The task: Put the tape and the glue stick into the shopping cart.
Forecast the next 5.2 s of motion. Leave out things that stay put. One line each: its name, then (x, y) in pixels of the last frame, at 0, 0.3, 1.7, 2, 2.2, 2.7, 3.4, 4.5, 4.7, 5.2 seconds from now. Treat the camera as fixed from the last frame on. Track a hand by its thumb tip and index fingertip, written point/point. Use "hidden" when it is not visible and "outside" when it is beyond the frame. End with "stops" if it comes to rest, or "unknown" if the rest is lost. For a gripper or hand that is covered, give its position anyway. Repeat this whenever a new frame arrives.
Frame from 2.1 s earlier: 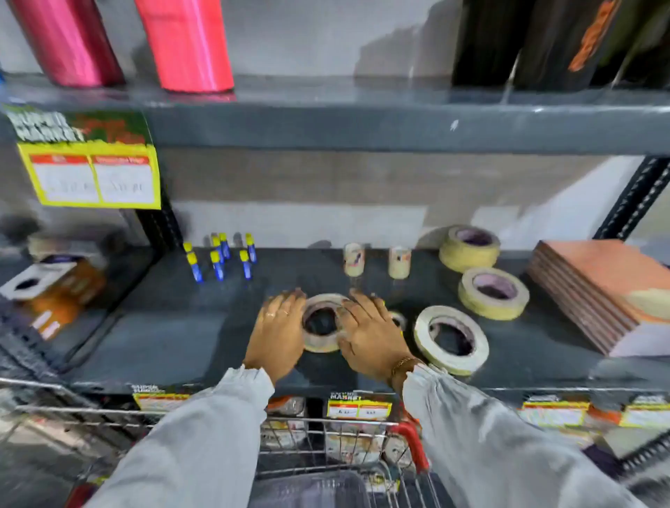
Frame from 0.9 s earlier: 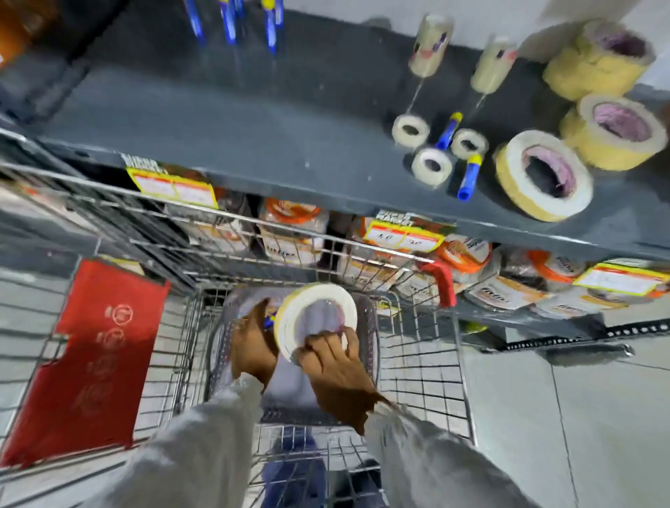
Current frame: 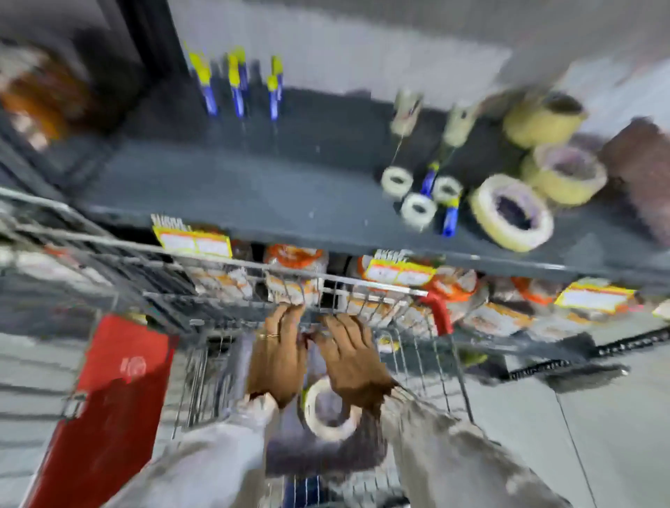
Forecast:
blue glue stick with yellow cap: (429, 179) (429, 179) (429, 179) (429, 179) (429, 179) (429, 179) (403, 197) (298, 406) (281, 420) (281, 420)
small clear tape roll: (396, 181) (396, 181) (280, 434) (271, 434) stops
small clear tape roll: (418, 211) (408, 215) hidden (310, 452) stops
left hand: (300, 319)/(298, 297) (352, 187)/(361, 159) (284, 435)/(269, 410) (265, 399)/(266, 364) (279, 332)/(276, 306) (415, 194)/(409, 160) (369, 217)/(380, 178) (286, 412)/(284, 384) (296, 361)/(306, 330) (403, 218)/(415, 184)
right hand: (330, 340)/(323, 329) (395, 222)/(414, 207) unknown

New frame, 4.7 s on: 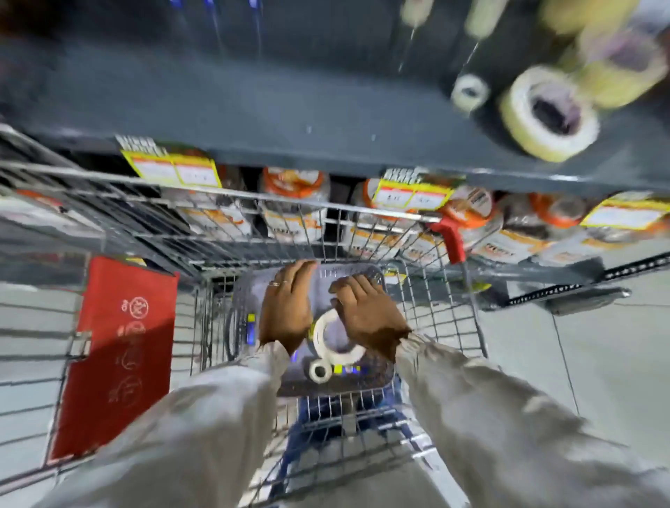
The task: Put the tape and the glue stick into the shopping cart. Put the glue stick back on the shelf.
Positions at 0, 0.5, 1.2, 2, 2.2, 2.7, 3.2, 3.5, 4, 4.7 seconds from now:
large masking tape roll: (550, 113) (550, 113) (588, 69) (500, 59) (414, 154) (339, 337) (347, 320) stops
blue glue stick with yellow cap: (296, 355) (296, 355) (296, 355) (296, 355) (296, 355) (296, 355) (290, 346) (287, 341) (282, 334) (242, 202)
blue glue stick with yellow cap: (348, 370) (348, 370) (348, 370) (348, 370) (348, 370) (348, 370) hidden hidden hidden (236, 136)
small clear tape roll: (470, 92) (470, 92) (508, 89) (396, 76) (336, 170) (305, 361) (303, 349) stops
left hand: (301, 290)/(310, 259) (420, 121)/(436, 74) (511, 108)/(522, 27) (405, 102)/(383, 42) (339, 192)/(323, 138) (322, 358)/(300, 361) (297, 323)/(285, 326) (293, 335)/(271, 329) (284, 342)/(282, 337) (249, 196)/(259, 192)
right hand: (337, 300)/(339, 294) (482, 122)/(500, 96) (568, 103)/(566, 97) (481, 117)/(471, 105) (401, 202)/(388, 202) (341, 357)/(339, 346) (352, 391)/(348, 382) (350, 386)/(351, 381) (342, 389)/(341, 380) (233, 129)/(242, 114)

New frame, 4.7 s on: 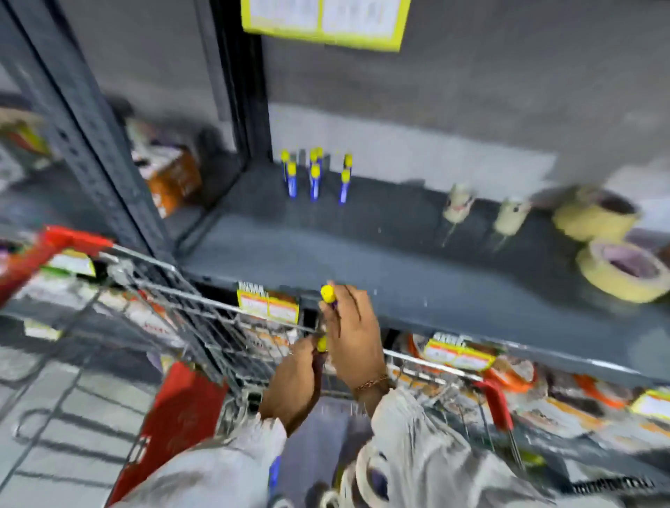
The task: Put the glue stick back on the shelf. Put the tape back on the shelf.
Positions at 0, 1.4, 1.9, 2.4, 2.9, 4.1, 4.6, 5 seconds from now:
blue glue stick with yellow cap: (274, 471) (274, 471) (289, 469) (303, 467) (301, 282) (348, 215) stops
blue glue stick with yellow cap: (321, 345) (270, 209) stops
blue glue stick with yellow cap: (330, 297) (305, 210) stops
left hand: (326, 339)/(331, 334) (271, 235)/(262, 213) (290, 473)/(292, 467) (298, 470)/(295, 457) (308, 284)/(302, 273) (356, 230)/(343, 211) (330, 375)/(327, 361) outside
right hand: (330, 293)/(334, 280) (322, 240)/(346, 219) (332, 498)/(330, 485) (337, 507)/(328, 493) (360, 316)/(359, 297) (357, 283)/(378, 267) (357, 439)/(365, 414) unknown

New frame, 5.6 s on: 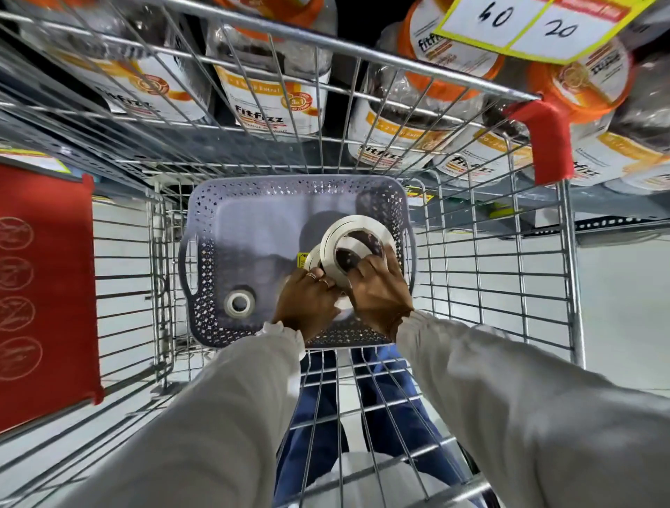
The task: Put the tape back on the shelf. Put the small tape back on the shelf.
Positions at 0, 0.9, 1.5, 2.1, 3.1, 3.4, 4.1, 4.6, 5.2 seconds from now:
large masking tape roll: (333, 274) (286, 271) hidden hidden outside outside stops
large masking tape roll: (357, 249) (348, 166) outside outside outside outside stops
small clear tape roll: (310, 315) (310, 315) (310, 315) (310, 315) (310, 315) (310, 315) (310, 315) (313, 300) outside
small clear tape roll: hidden hidden hidden hidden hidden hidden (291, 285) (277, 292) hidden
left hand: (326, 326)/(333, 304) (309, 321)/(300, 294) outside unknown
right hand: (359, 286)/(362, 279) (366, 248)/(358, 212) outside outside outside unknown

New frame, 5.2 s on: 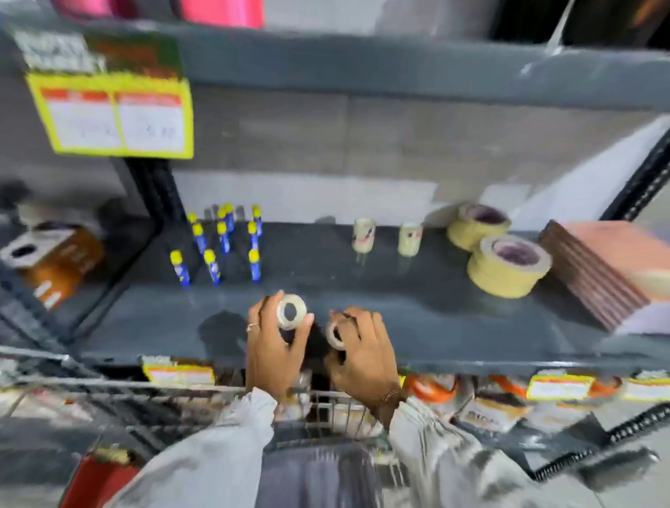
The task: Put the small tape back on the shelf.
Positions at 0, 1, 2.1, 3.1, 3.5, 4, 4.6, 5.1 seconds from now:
small clear tape roll: hidden hidden hidden (315, 342) (332, 268) (363, 263) stops
small clear tape roll: (337, 334) (367, 282) hidden (364, 287) stops
small clear tape roll: (290, 311) (367, 275) hidden (364, 280) stops
small clear tape roll: hidden hidden outside (366, 304) (367, 270) hidden hidden (363, 275)
left hand: (318, 311)/(291, 288) (373, 290)/(346, 248) outside (331, 347)/(320, 321) (347, 265)/(343, 269) (381, 264)/(367, 244) unknown
right hand: (342, 343)/(343, 309) (380, 292)/(396, 257) outside (364, 318)/(374, 288) (363, 275)/(381, 256) (384, 272)/(396, 257) (383, 242)/(362, 255) (396, 269)/(391, 268)

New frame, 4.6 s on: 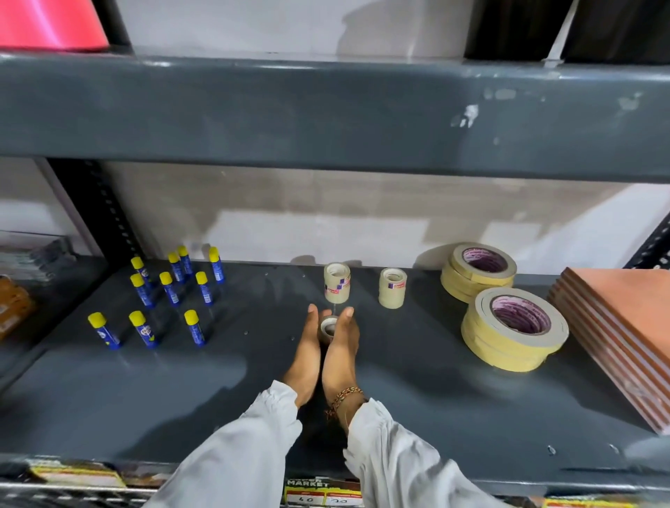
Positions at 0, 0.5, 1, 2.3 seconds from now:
right hand: (346, 305)/(322, 317) (362, 339)/(361, 332) (420, 345)/(400, 361) (567, 305)/(538, 302)

